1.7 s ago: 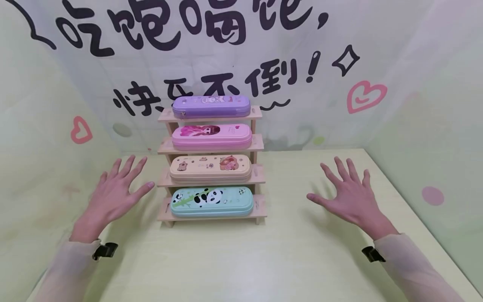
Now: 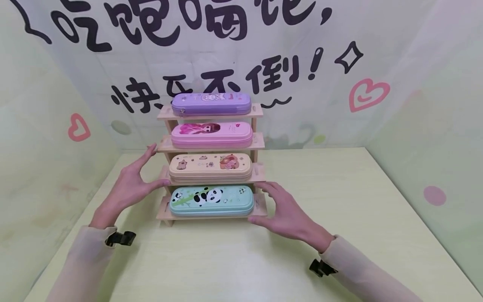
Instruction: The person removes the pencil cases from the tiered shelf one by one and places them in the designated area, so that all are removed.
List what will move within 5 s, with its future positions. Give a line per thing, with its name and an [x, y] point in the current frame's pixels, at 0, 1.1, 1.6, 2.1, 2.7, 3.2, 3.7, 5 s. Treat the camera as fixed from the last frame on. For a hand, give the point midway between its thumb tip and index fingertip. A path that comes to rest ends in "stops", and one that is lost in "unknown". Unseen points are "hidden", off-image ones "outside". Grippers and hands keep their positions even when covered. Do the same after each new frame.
mint green panda pencil case: [211, 200] [211, 201] [211, 200] [213, 201] [215, 202] [219, 203] [220, 203] [235, 206]
right hand: [251, 202] [241, 202] [241, 202] [242, 201] [244, 202] [247, 203] [248, 203] [263, 206]

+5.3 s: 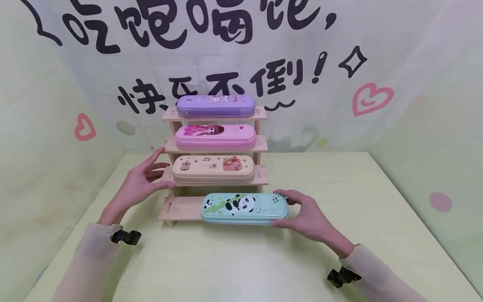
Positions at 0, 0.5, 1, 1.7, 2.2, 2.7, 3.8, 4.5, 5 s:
mint green panda pencil case: [244, 208] [259, 207] [278, 206] [307, 198] [323, 190] [319, 179] [312, 169] stops
right hand: [272, 209] [286, 209] [309, 209] [341, 201] [355, 193] [347, 180] [336, 167] stops

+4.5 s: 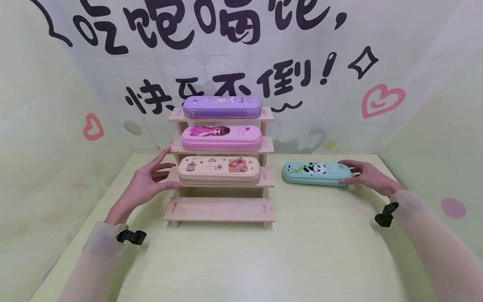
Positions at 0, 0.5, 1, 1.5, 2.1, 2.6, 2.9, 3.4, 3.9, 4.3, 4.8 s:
right hand: [342, 171] [342, 169] [342, 169] [342, 169] [346, 169] [353, 169] [353, 174] [342, 184] [324, 188] [305, 184] [275, 180]

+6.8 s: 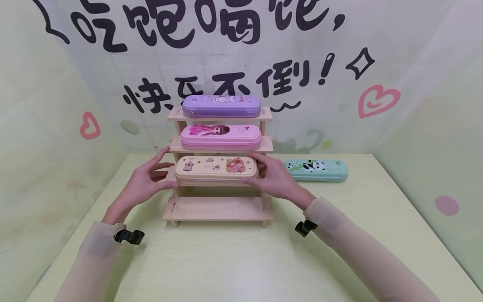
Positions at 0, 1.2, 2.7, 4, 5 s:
beige cartoon pencil case: [216, 169] [222, 172] [250, 184] [321, 196] [336, 196]
right hand: [245, 167] [250, 171] [279, 183] [349, 198] [361, 195]

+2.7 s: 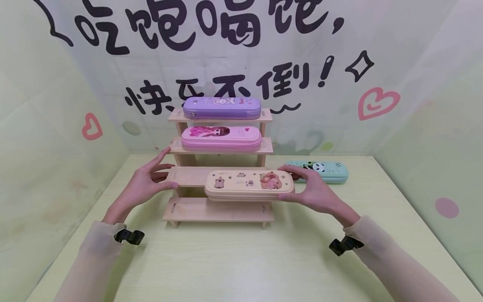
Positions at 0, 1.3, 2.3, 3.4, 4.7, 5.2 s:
beige cartoon pencil case: [249, 185] hidden [336, 198] [327, 194] [318, 193] [318, 193]
right hand: [278, 184] [348, 199] [361, 196] [353, 192] [352, 188] [328, 174]

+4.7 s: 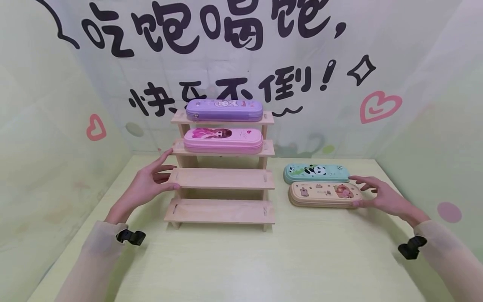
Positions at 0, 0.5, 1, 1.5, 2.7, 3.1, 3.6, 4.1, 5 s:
pink princess pencil case: [223, 139] [223, 139] [223, 139] [223, 139] [224, 142] [226, 142] [231, 144] [249, 151] [277, 169]
right hand: [353, 191] [329, 177] [290, 157] [261, 141] [251, 143] [253, 142] [259, 145] [277, 151] [308, 171]

